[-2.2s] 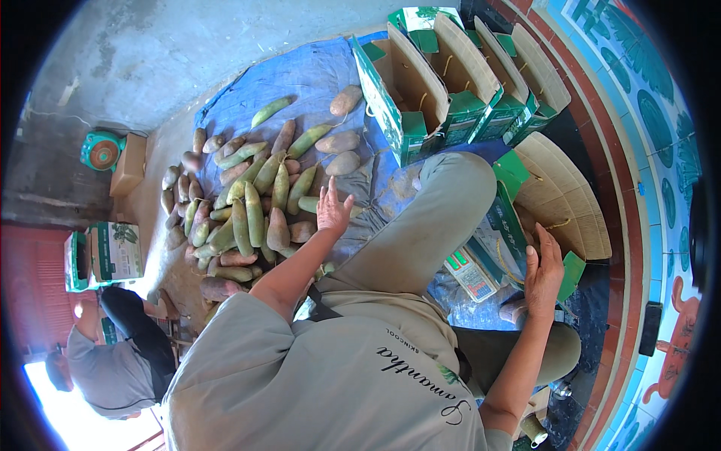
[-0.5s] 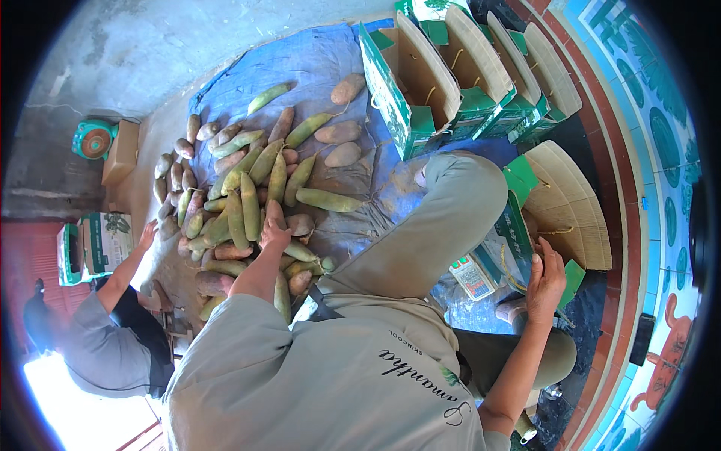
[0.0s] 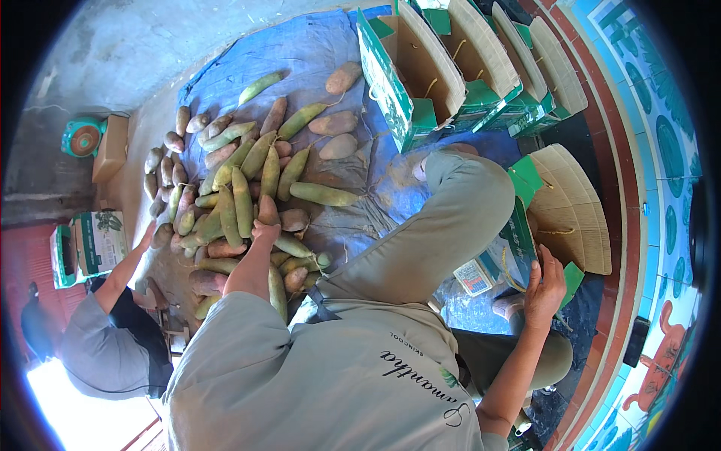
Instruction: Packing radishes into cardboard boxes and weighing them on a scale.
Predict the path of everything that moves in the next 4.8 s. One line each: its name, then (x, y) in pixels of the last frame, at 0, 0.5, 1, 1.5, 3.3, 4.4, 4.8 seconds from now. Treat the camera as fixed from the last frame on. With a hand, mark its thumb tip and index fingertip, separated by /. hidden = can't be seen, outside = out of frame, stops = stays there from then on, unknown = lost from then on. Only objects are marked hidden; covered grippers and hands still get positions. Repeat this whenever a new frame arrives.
reddish-brown radish: (268, 213) (272, 212) (280, 210) (322, 243) (574, 249) hidden hidden
left hand: (282, 226)/(256, 219) (287, 228)/(260, 221) (291, 229)/(266, 217) (335, 237)/(322, 230) (556, 227)/(558, 188) (311, 243)/(307, 234) (312, 268)/(319, 254)
right hand: (539, 260)/(547, 247) (538, 260)/(546, 248) (534, 260)/(544, 246) (527, 271)/(536, 252) (523, 281)/(530, 278) (528, 282)/(533, 271) (532, 283)/(537, 272)

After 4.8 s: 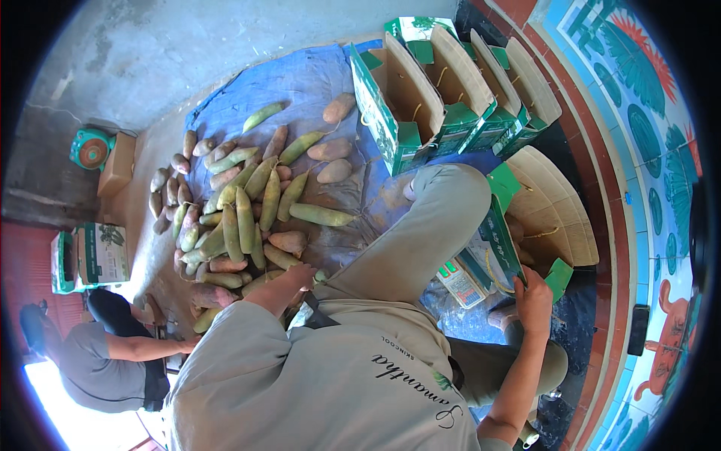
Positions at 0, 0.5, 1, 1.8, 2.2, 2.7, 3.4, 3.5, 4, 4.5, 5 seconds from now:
green radish with thin root: (282, 258) (282, 258) (276, 249) (273, 250) (273, 250) (308, 245) (313, 243) (313, 241) (311, 234) (307, 238) (305, 238)
left hand: (309, 287)/(315, 274) (310, 292)/(318, 282) (311, 286)/(313, 275) (308, 287)/(307, 283) (304, 264)/(304, 263) (320, 244)/(319, 251) (316, 246)/(314, 251) (316, 244)/(313, 248) (310, 232)/(307, 231) (308, 238)/(303, 235) (309, 254)/(299, 244)
right hand: (519, 279)/(523, 269) (523, 280)/(526, 270) (524, 281)/(528, 273) (526, 283)/(529, 277) (522, 283)/(524, 278) (515, 252)/(518, 235) (481, 234)/(482, 210) (486, 232)/(488, 210) (507, 221)/(507, 204) (501, 216)/(502, 194) (493, 229)/(492, 208)

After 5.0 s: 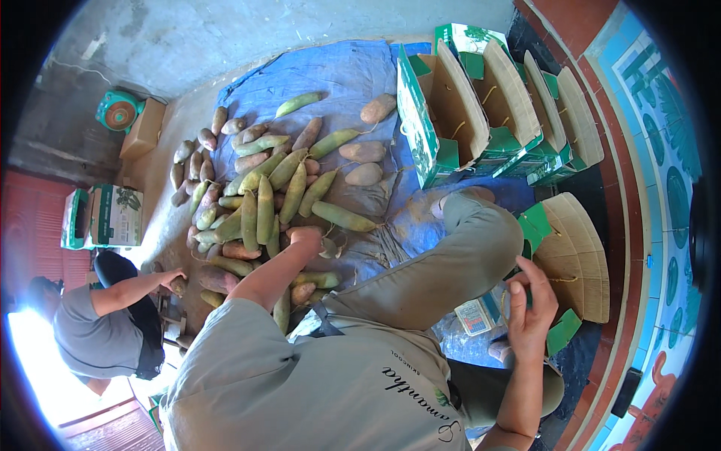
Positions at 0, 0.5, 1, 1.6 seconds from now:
left hand: (326, 253)/(318, 241) (326, 263)/(316, 256) (325, 265)/(315, 252) (328, 264)/(316, 250)

